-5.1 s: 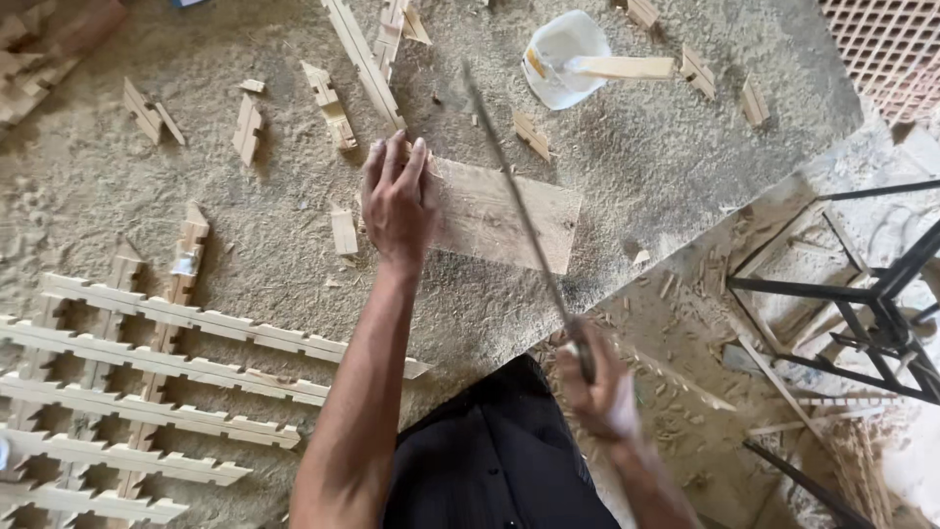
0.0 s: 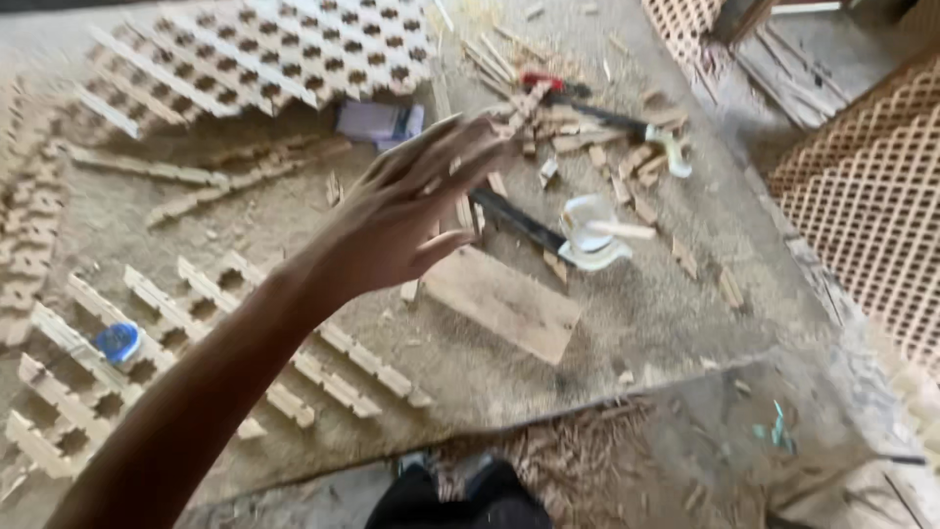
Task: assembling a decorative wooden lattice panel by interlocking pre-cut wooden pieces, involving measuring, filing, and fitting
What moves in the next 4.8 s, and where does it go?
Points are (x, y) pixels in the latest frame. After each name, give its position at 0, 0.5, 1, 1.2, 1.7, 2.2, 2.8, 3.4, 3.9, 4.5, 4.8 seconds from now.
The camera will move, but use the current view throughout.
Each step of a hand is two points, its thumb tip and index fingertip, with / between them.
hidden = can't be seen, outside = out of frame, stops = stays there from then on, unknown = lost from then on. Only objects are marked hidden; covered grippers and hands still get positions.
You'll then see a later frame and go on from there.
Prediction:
long notched wooden strip: hidden (572, 353) (403, 261) (358, 261) (385, 342) (396, 329) (418, 407) (416, 390) (437, 302) (372, 335) (389, 332)
left hand: (471, 238)/(494, 149) (196, 456)/(99, 431) (350, 451)/(371, 463) (418, 403)/(443, 400) (379, 494)/(389, 483) (302, 440)/(306, 423) (191, 379)/(214, 360) (194, 429)/(189, 418) (394, 455)/(397, 442) (332, 445)/(339, 438) (353, 445)/(358, 436)

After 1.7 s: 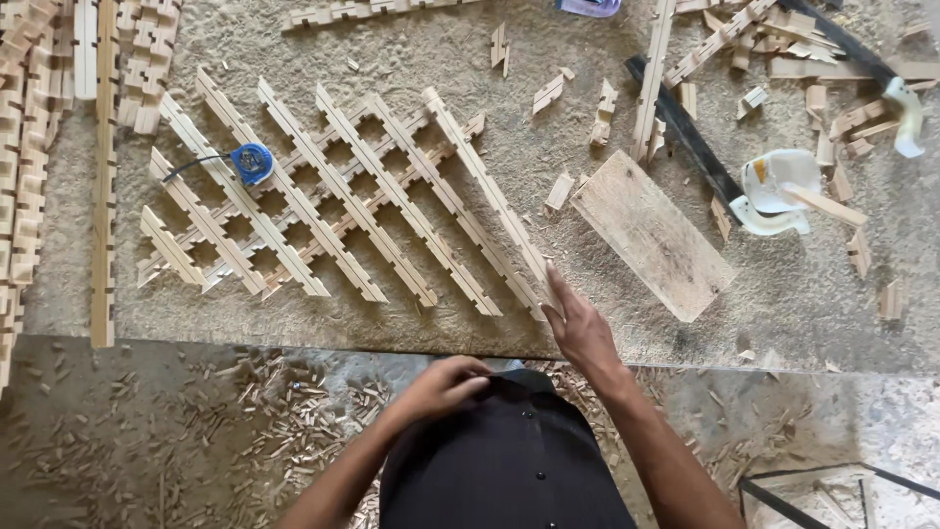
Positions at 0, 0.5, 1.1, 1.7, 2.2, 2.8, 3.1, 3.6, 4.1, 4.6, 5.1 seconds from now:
long notched wooden strip: (526, 242) (540, 234) (569, 324) (568, 307) (695, 237) (515, 231) (527, 233) (528, 233) (529, 238) (545, 238) (542, 232)
left hand: (485, 383)/(492, 375) (442, 313)/(445, 298) (358, 216)/(375, 204) (326, 261)/(320, 248) (494, 350)/(494, 339) (440, 321)/(444, 316) (462, 328)/(466, 321) (451, 345)/(456, 340) (459, 336)/(464, 332) (448, 335)/(454, 330) (509, 322)/(512, 317)
right hand: (545, 314)/(548, 271) (577, 324)/(583, 289) (633, 369)/(616, 355) (662, 324)/(693, 324) (677, 257)/(655, 211) (536, 286)/(544, 253) (545, 286)/(552, 251) (547, 287)/(549, 253) (547, 288)/(545, 252) (558, 293)/(565, 248) (612, 321)/(623, 292)

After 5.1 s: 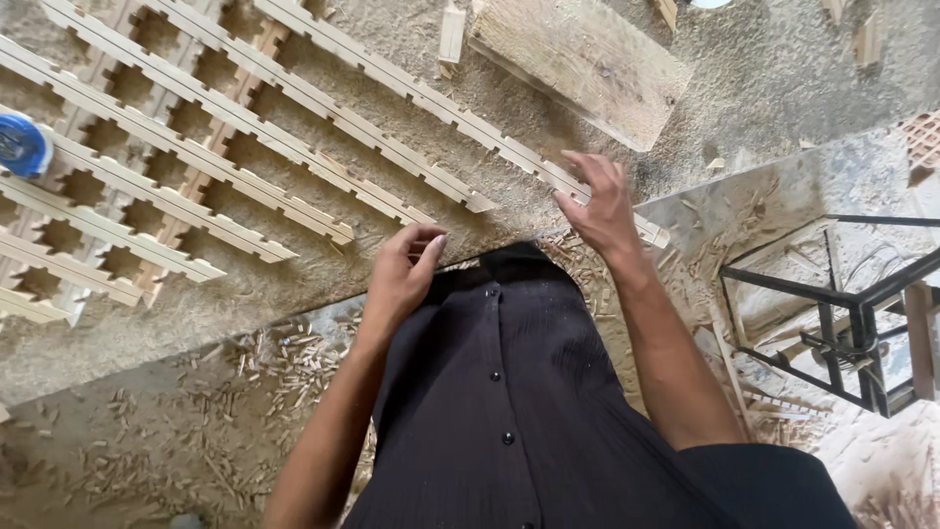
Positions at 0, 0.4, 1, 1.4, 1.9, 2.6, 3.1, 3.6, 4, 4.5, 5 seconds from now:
hand saw with white handle: outside outside outside outside outside outside (616, 70) (595, 51) (593, 49) (592, 49) (592, 63)
long notched wooden strip: (448, 112) (440, 116) (457, 113) (513, 70) (496, 8) outside outside outside outside outside outside
left hand: (442, 238)/(445, 230) (465, 232)/(465, 223) (555, 181)/(562, 149) (579, 133)/(579, 118) (565, 61)/(556, 48) (571, 57)/(575, 17) (556, 43)/(571, 4) (568, 36)/(572, 5) (566, 37)/(574, 14) (570, 54)/(569, 22) (579, 42)/(579, 13)
right hand: (559, 191)/(563, 154) (543, 200)/(549, 168) (557, 195)/(569, 174) (590, 137)/(591, 126) outside outside (627, 130)/(614, 121) (588, 125)/(584, 121) (587, 130)/(584, 132) (586, 128)/(578, 130) (576, 166)/(583, 142)

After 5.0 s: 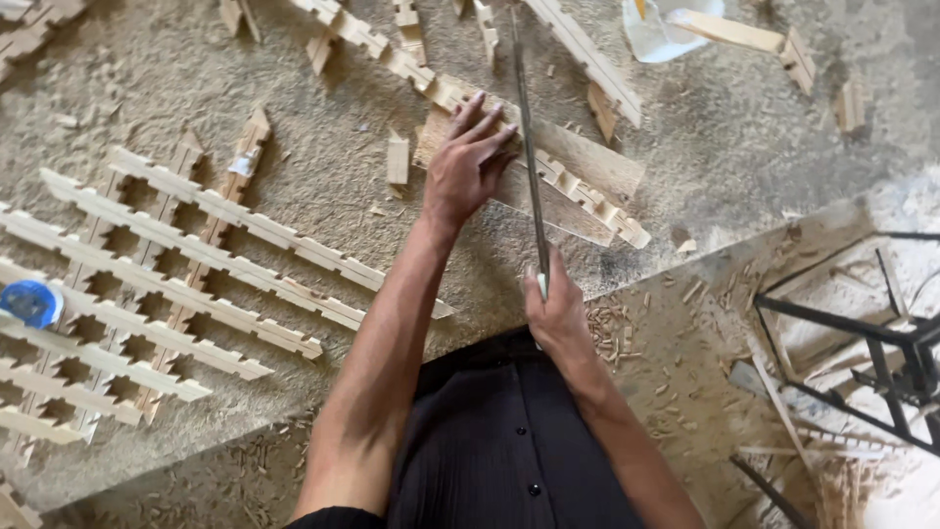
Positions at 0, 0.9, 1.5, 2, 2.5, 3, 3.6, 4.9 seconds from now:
hand saw with white handle: (532, 176) (559, 172) (543, 179) (530, 175) (533, 172) (469, 182) (502, 152) (503, 155)
long notched wooden strip: (448, 94) (460, 132) (470, 169) (477, 163) (465, 171) (418, 203) (434, 191) (440, 178)
left hand: (520, 154)/(518, 128) (517, 141)/(515, 118) (531, 150)/(517, 130) (533, 150)/(522, 125) (531, 146)/(517, 129) (462, 159)/(444, 152) (488, 120)/(474, 94) (491, 126)/(478, 99)
right hand: (524, 275)/(535, 246) (542, 260)/(547, 235) (521, 261)/(531, 234) (519, 260)/(525, 242) (520, 260)/(519, 249) (485, 266)/(488, 237) (518, 239)/(521, 215) (514, 254)/(515, 250)

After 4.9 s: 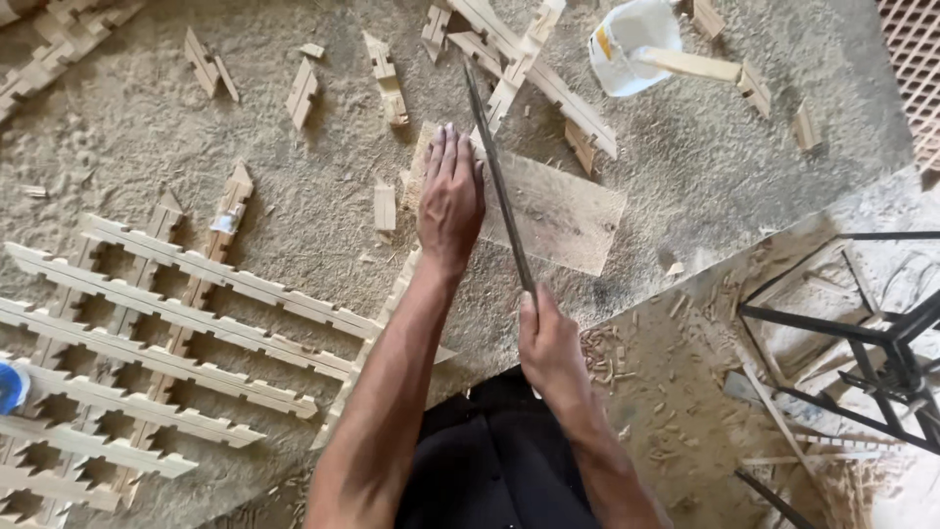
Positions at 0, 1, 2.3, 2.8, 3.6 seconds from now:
hand saw with white handle: (502, 198) (516, 198) (495, 161) (505, 205) (503, 199)
right hand: (518, 293)/(516, 287) (547, 290)/(546, 251) (522, 258)/(524, 219) (522, 310)/(533, 268) (520, 297)/(523, 260)

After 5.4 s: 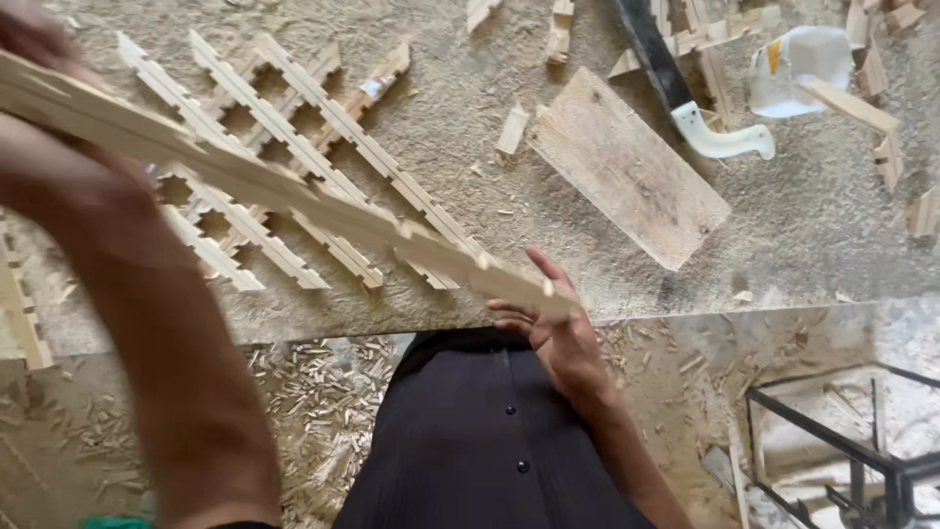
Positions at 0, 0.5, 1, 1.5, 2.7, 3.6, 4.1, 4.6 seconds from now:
long notched wooden strip: (279, 188) (471, 223) (448, 169) (451, 148) (471, 172) stops
right hand: (577, 287)/(533, 258) (655, 217)/(638, 179) (438, 266)/(471, 200) (535, 252)/(518, 205) (570, 299)/(574, 271) (569, 292)/(581, 264) stops

